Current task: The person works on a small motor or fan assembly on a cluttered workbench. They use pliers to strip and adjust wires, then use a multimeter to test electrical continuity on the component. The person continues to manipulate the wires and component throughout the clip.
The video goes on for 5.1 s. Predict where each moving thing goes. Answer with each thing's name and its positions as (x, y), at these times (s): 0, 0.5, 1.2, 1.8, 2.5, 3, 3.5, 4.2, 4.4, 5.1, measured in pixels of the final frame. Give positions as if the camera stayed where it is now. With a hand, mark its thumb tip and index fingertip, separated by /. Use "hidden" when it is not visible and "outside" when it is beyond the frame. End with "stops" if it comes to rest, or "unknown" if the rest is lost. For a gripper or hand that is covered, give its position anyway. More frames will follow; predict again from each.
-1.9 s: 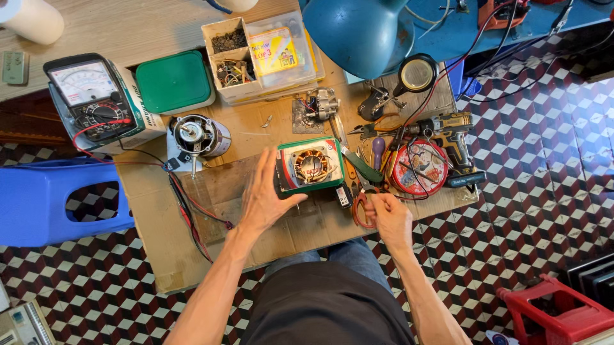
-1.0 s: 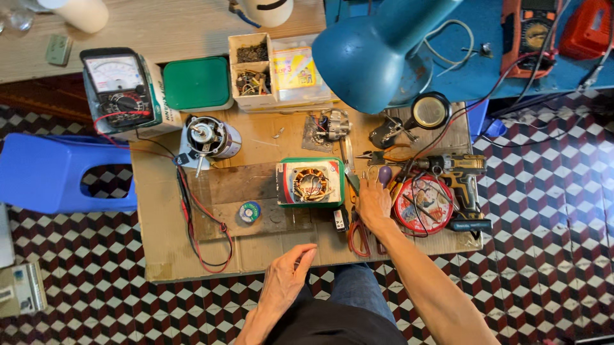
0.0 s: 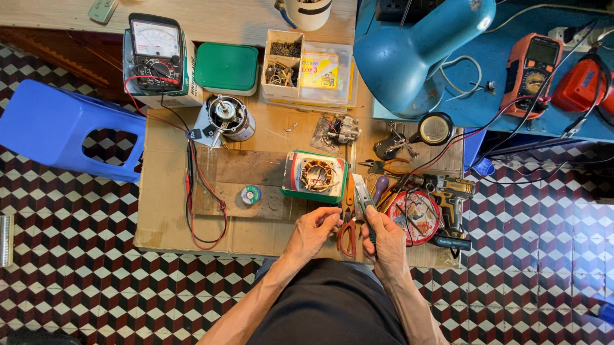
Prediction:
green utility knife: (366, 207) (374, 232) (351, 191) (353, 184) (349, 195) (343, 191) (343, 190) (341, 192) (341, 192) (354, 192)
left hand: (336, 216)/(339, 211) (324, 197)/(325, 183) (326, 190)/(326, 188) (328, 190)/(327, 181) (330, 188)/(328, 184) stops
right hand: (374, 211)/(361, 220) (378, 232)/(375, 228) (341, 181)/(343, 182) (341, 177)/(341, 173) (347, 201)/(348, 181) (337, 198)/(342, 172) (338, 198)/(342, 174) (337, 198)/(342, 175) (337, 198)/(342, 177) (349, 194)/(353, 175)

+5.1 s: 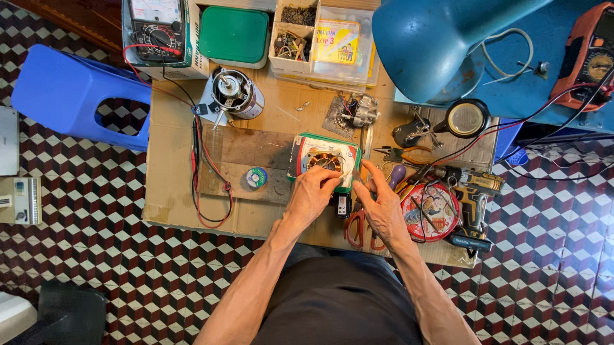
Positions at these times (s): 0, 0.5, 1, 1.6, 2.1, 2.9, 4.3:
green utility knife: (364, 186) (351, 187) (349, 186) (350, 186) (350, 186) (354, 186) (361, 185)
right hand: (357, 187)/(365, 164) (343, 192)/(351, 165) (343, 189)/(351, 166) (344, 188)/(351, 168) (344, 188)/(351, 168) (349, 184)/(351, 170) (353, 188)/(358, 168)

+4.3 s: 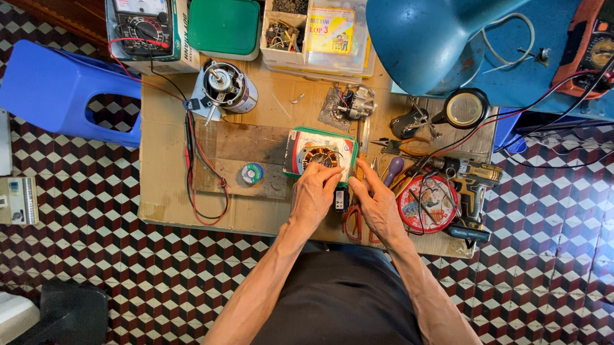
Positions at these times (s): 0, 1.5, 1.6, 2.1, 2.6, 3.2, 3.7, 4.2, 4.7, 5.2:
green utility knife: (361, 179) (351, 180) (351, 180) (350, 179) (350, 181) (383, 174) (369, 201) (361, 196) (362, 195) (355, 199)
right hand: (352, 182)/(357, 162) (346, 182)/(348, 166) (346, 181)/(347, 166) (348, 180)/(349, 167) (348, 176)/(347, 167) (379, 169)/(387, 156) (356, 167)/(352, 170) (349, 168)/(344, 171) stops

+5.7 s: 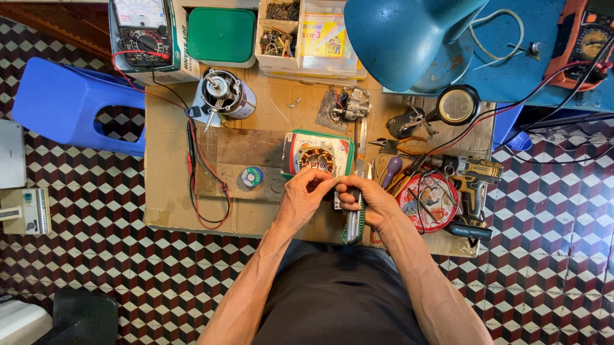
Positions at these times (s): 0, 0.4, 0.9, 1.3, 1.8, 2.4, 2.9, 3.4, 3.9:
right hand: (343, 178)/(343, 183) (342, 183)/(341, 185) (340, 180)/(340, 185) (341, 181)/(338, 184) (341, 181)/(339, 185) (343, 177)/(339, 182) (342, 176)/(339, 173) (357, 171)/(347, 173) (361, 179)/(345, 174)

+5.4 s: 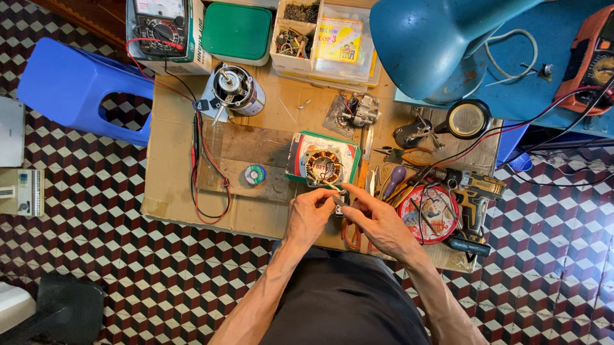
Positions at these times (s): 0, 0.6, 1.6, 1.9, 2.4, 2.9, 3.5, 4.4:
green utility knife: (349, 204) (351, 201) (350, 198) (361, 228) (357, 223) (353, 217) (339, 222) (320, 220)
left hand: (334, 197)/(335, 192) (337, 196)/(337, 195) (337, 195)/(338, 196) (337, 193)/(340, 191) (337, 181)/(334, 182) (335, 177)/(332, 178) (330, 180)/(325, 179) (326, 181)/(322, 179)
right hand: (346, 211)/(343, 185) (351, 201)/(341, 190) (346, 202)/(344, 187) (352, 195)/(341, 188) (351, 197)/(344, 181) (352, 190)/(343, 178) (337, 197)/(339, 181) (333, 188)/(335, 178)

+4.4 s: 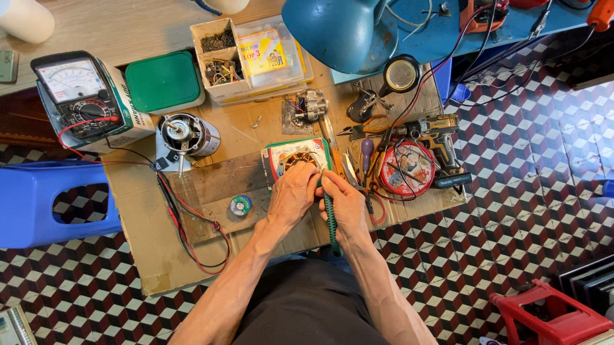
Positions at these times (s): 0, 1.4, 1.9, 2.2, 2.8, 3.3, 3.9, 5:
green utility knife: (329, 213) (345, 212) (348, 214) (347, 213) (341, 202) (380, 190) (350, 151) (350, 151)
left hand: (317, 176)/(313, 176) (319, 176)/(317, 174) (320, 178)/(317, 175) (320, 177)/(316, 175) (321, 179)/(316, 179) (321, 189)/(320, 165) (318, 180)/(317, 174) (317, 171)/(315, 169)
right hand: (326, 179)/(323, 172) (338, 177)/(322, 169) (338, 182)/(323, 171) (335, 182)/(327, 170) (342, 171)/(340, 163) (369, 158)/(371, 144) (324, 178)/(328, 171) (332, 166)/(324, 166)

